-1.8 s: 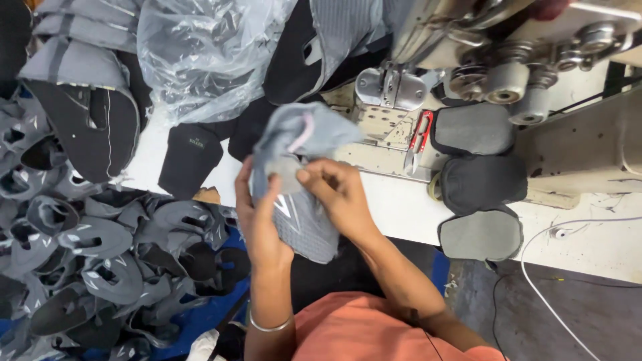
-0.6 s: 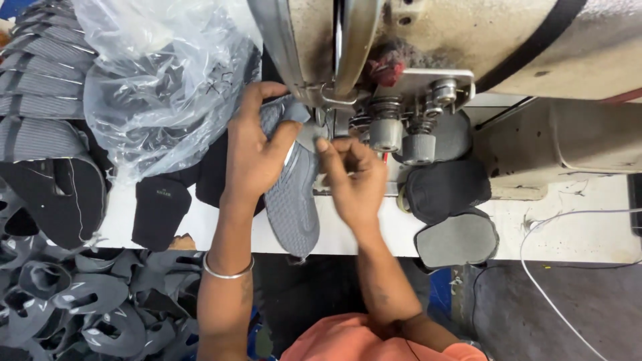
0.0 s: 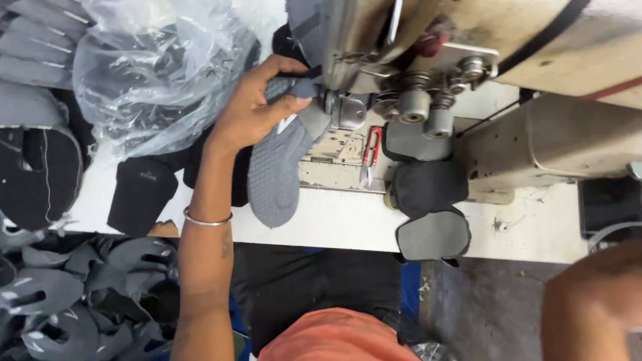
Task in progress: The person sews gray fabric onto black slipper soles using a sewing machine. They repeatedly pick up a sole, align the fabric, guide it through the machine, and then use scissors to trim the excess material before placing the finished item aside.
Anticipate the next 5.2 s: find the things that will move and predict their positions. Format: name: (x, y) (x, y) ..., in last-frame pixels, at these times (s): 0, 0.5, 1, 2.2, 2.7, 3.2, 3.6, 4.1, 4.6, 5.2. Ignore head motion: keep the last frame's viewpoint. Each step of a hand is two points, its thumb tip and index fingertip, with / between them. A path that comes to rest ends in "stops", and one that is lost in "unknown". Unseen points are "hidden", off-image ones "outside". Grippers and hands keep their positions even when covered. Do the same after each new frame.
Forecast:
gray shoe upper with pink tag: (284, 145) (288, 156) (291, 159) (297, 143) (210, 22) (212, 64) (229, 88) stops
gray shoe upper with black lining: (35, 150) (35, 150) (35, 150) (35, 150) (35, 150) (35, 150) (4, 162) (202, 235) (285, 249) (297, 247)
left hand: (306, 101)/(304, 71) (302, 109)/(297, 86) (288, 113)/(281, 93) (302, 97)/(264, 58) (232, 82)/(254, 25) (213, 127)/(171, 87) outside (128, 249)/(144, 223) (235, 230)/(255, 226) (297, 263)/(304, 263)

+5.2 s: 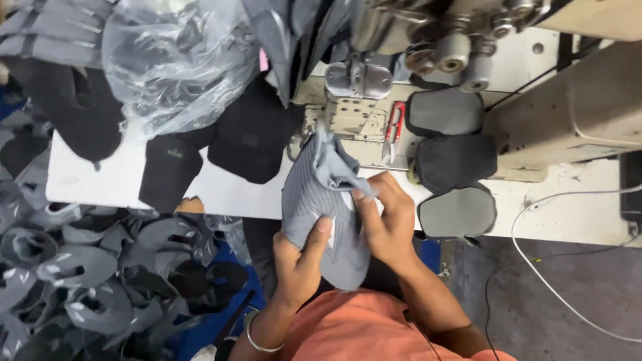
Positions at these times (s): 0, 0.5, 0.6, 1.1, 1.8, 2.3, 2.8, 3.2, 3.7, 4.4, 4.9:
gray shoe upper with black lining: (326, 211) (335, 224) (331, 215) (324, 220) (328, 220) (334, 221) (330, 229) (338, 232) (325, 223) (323, 231) (322, 232)
left hand: (327, 224)/(332, 226) (311, 224)/(316, 211) (311, 228)/(319, 223) (319, 249)/(314, 211) (321, 227)/(315, 200) (322, 227)/(321, 201) (342, 260)/(343, 226) (343, 259)/(344, 229) (340, 265)/(337, 226) (344, 268)/(347, 230) (333, 269)/(336, 227)
right hand: (361, 199)/(364, 193) (366, 200)/(360, 204) (371, 213)/(363, 211) (373, 240)/(374, 228) (403, 228)/(400, 196) (383, 246)/(376, 245) (385, 240)/(381, 244) (377, 190)/(357, 197) (358, 172)/(371, 176) (353, 166)/(358, 156) (358, 174)/(362, 165)

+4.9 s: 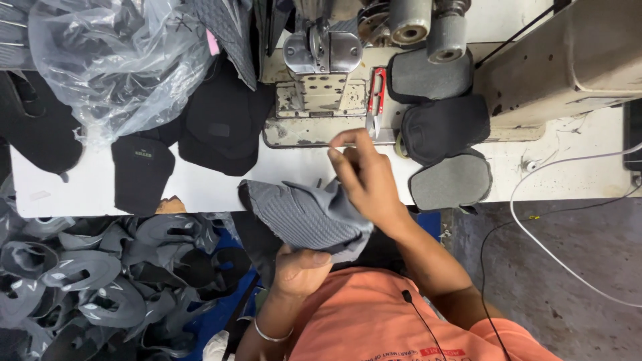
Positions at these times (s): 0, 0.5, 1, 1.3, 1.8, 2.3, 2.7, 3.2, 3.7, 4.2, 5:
gray shoe upper with black lining: (306, 221) (311, 219) (309, 221) (308, 220) (319, 224) (325, 207) (331, 205) (321, 196) (308, 187) stops
left hand: (321, 258)/(320, 214) (323, 262)/(319, 219) (329, 259)/(326, 214) (333, 258)/(327, 212) (331, 263)/(329, 216) (323, 235)/(321, 192) (327, 225)/(318, 182) (339, 227)/(308, 196) (348, 228)/(292, 212) (323, 230)/(276, 211) (279, 232)/(292, 194)
right hand: (338, 155)/(341, 145) (367, 216)/(362, 183) (354, 215)/(350, 189) (355, 212)/(347, 190) (366, 221)/(359, 198) (379, 210)/(383, 215) (390, 216)/(369, 204) (368, 199)/(362, 187) (352, 243)/(350, 211) (341, 266)/(327, 224) (303, 288)/(311, 238)

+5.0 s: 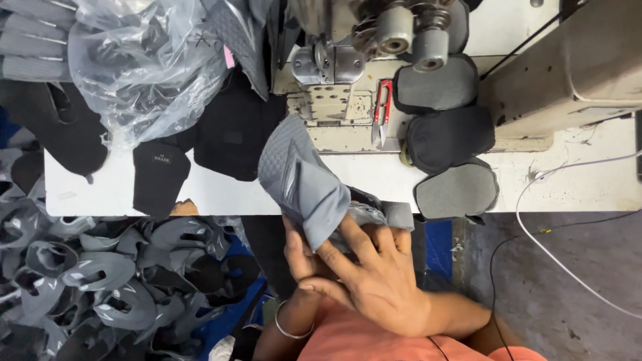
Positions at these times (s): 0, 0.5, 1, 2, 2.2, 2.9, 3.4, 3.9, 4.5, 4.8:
gray shoe upper with black lining: (313, 193) (290, 190) (267, 183) (258, 204) (287, 191) (303, 202) (286, 169) (292, 162) (285, 148) (290, 154)
left hand: (286, 231)/(300, 197) (304, 221)/(277, 186) (296, 238)/(259, 208) (219, 204)/(221, 206) (226, 221)/(201, 197) (325, 234)/(260, 194) (319, 179)/(279, 149) (327, 176)/(291, 145) (324, 165)/(285, 134) (321, 173)/(290, 145)
right hand: (307, 283)/(316, 235) (341, 231)/(344, 213) (304, 239)/(294, 215) (300, 227)/(305, 228) (318, 218)/(319, 217) (339, 228)/(336, 213) (335, 175)/(333, 177) (339, 173)/(334, 169) (342, 166)/(343, 166) (350, 178)/(345, 171)

